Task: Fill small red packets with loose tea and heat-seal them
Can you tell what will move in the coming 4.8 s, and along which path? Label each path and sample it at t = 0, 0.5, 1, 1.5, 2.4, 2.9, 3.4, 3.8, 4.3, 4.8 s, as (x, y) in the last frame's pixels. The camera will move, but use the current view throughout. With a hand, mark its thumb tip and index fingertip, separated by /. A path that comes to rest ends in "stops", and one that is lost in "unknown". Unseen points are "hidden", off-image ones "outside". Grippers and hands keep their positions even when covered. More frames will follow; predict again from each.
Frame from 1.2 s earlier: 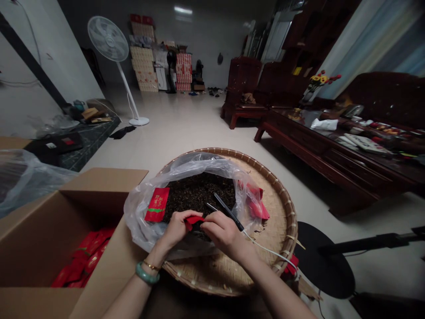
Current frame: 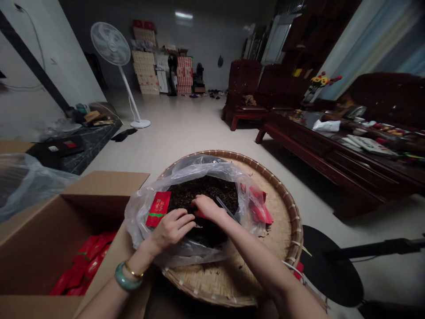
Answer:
right hand: (196, 211)/(192, 209) (201, 203)/(201, 200) (201, 214)/(194, 210) (198, 211)/(194, 212) (199, 224)/(197, 216) (208, 209)/(203, 209) (203, 222)/(199, 221) (201, 223)/(200, 224) stops

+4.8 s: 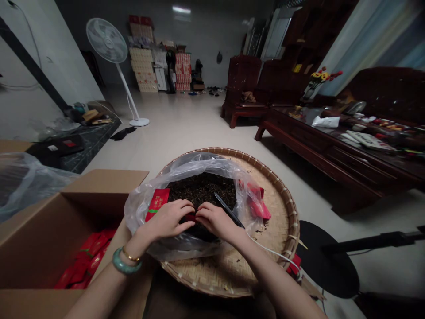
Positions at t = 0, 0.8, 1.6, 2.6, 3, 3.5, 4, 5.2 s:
red tea packet with green band: (192, 218) (192, 221) (194, 222) (199, 219) (197, 222) (201, 228) (197, 226) (203, 222)
black handheld heat sealer: (228, 211) (228, 211) (228, 211) (228, 211) (227, 207) (226, 203) (225, 200) (220, 201)
left hand: (192, 221)/(194, 216) (189, 221)/(190, 222) (192, 212)/(193, 213) (206, 223)/(207, 213) (205, 223)/(207, 216) (211, 224)/(208, 217) (208, 220)/(205, 215) (214, 225)/(211, 219)
right hand: (197, 219)/(195, 220) (197, 221)/(198, 222) (200, 214)/(199, 207) (211, 212)/(207, 213) (206, 220)/(203, 209) (213, 206)/(211, 198) (223, 206)/(223, 193) (219, 208)/(213, 198)

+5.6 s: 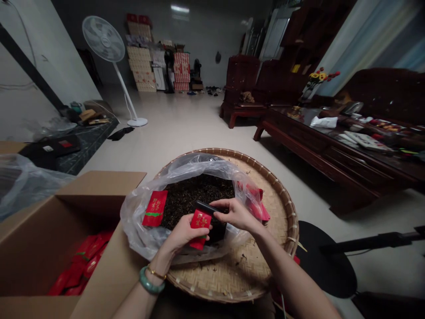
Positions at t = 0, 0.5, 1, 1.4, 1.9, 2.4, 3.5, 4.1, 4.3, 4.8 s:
red tea packet with green band: (200, 229) (199, 228) (202, 238) (206, 225) hidden hidden hidden hidden hidden hidden
red tea packet with green band: (155, 208) (155, 208) (155, 208) (155, 208) (155, 208) (156, 210) (195, 223) (195, 223) (195, 223) (196, 219)
black handheld heat sealer: (214, 210) (216, 203) (212, 200) (216, 199) (216, 210) (216, 209) (223, 205) stops
left hand: (212, 231)/(208, 222) (209, 221)/(208, 218) (214, 228)/(210, 224) (203, 222)/(207, 222) (158, 206)/(153, 197) (154, 209)/(149, 202) (197, 219)/(194, 216) (197, 220)/(194, 217) (196, 220)/(194, 217) (192, 215)/(191, 214)
right hand: (215, 215)/(208, 207) (218, 209)/(213, 199) (201, 210)/(205, 214) (218, 192)/(211, 200) (221, 197)/(213, 205) (220, 216)/(218, 200) (206, 210)/(202, 195) (208, 212)/(202, 201) (207, 213)/(201, 205) (209, 212)/(204, 214)

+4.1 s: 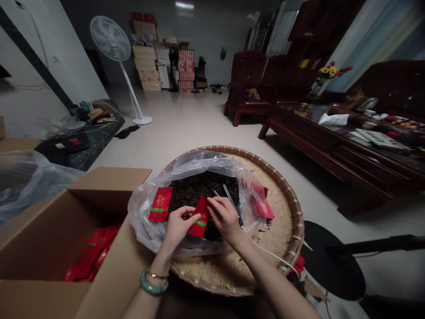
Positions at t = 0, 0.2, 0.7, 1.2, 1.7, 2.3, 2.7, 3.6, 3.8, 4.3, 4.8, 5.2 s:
red tea packet with green band: (200, 217) (200, 217) (201, 213) (206, 207) (202, 210) (203, 210) (198, 212) (194, 210) (196, 211) (194, 212) (197, 214) (198, 216)
handful of loose dark tea leaves: hidden hidden hidden hidden hidden hidden hidden hidden (217, 218) (212, 211) (216, 211) (211, 202)
left hand: (201, 216)/(198, 212) (201, 215)/(198, 212) (196, 210)/(196, 209) (195, 206)/(199, 200) (196, 207)/(201, 202) (195, 210)/(193, 196) (199, 216)/(201, 203) (199, 215)/(192, 197) (199, 216)/(197, 200) (193, 212)/(195, 200) (191, 211)/(197, 206) (197, 212)/(202, 209)
right hand: (212, 207)/(206, 197) (212, 208)/(205, 201) (213, 208)/(208, 209) (212, 208)/(211, 213) (208, 209)/(204, 207) (213, 202)/(202, 215) (216, 197)/(203, 207) (217, 226)/(212, 223) (219, 226)/(214, 219) (212, 214)/(209, 203) (215, 203)/(211, 203) (209, 191)/(204, 195)

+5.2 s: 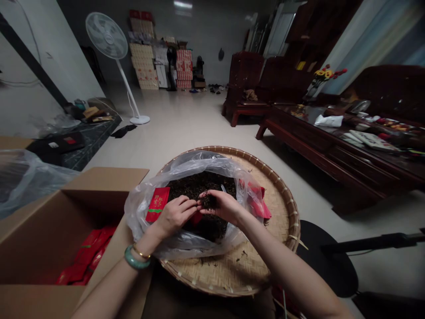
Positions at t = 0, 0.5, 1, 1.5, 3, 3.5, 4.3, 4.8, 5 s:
handful of loose dark tea leaves: (209, 203) (204, 203) (200, 202) (200, 207) hidden hidden hidden hidden hidden
left hand: (195, 213)/(199, 210) (194, 213)/(197, 215) (194, 211)/(196, 212) (194, 212)/(195, 212) (190, 215)/(190, 216) (193, 217)/(193, 217) (189, 215)/(198, 209) stops
right hand: (207, 191)/(202, 196) (198, 194)/(197, 199) (203, 203)/(195, 196) (203, 206)/(194, 206) (198, 222)/(200, 222) (210, 213)/(207, 213) (210, 212)/(209, 213) (201, 202)/(199, 201) (208, 207)/(203, 203)

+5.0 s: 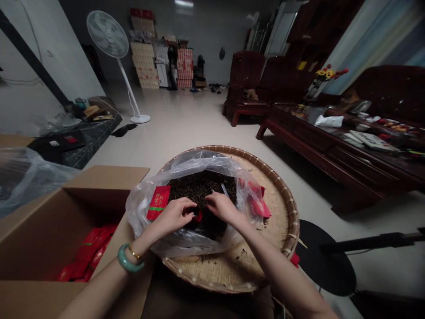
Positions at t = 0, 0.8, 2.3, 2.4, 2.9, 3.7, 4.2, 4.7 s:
left hand: (191, 213)/(199, 208) (191, 212)/(199, 207) (190, 211)/(197, 206) (191, 211)/(198, 206) (191, 211)/(198, 206) (192, 227)/(197, 215) (201, 207)/(200, 214) (199, 204)/(201, 205)
right hand: (209, 205)/(204, 201) (210, 204)/(208, 203) (209, 204)/(206, 203) (209, 201)/(206, 201) (204, 204)/(198, 203) (203, 226)/(201, 228) (208, 202)/(206, 201) (209, 213)/(205, 206)

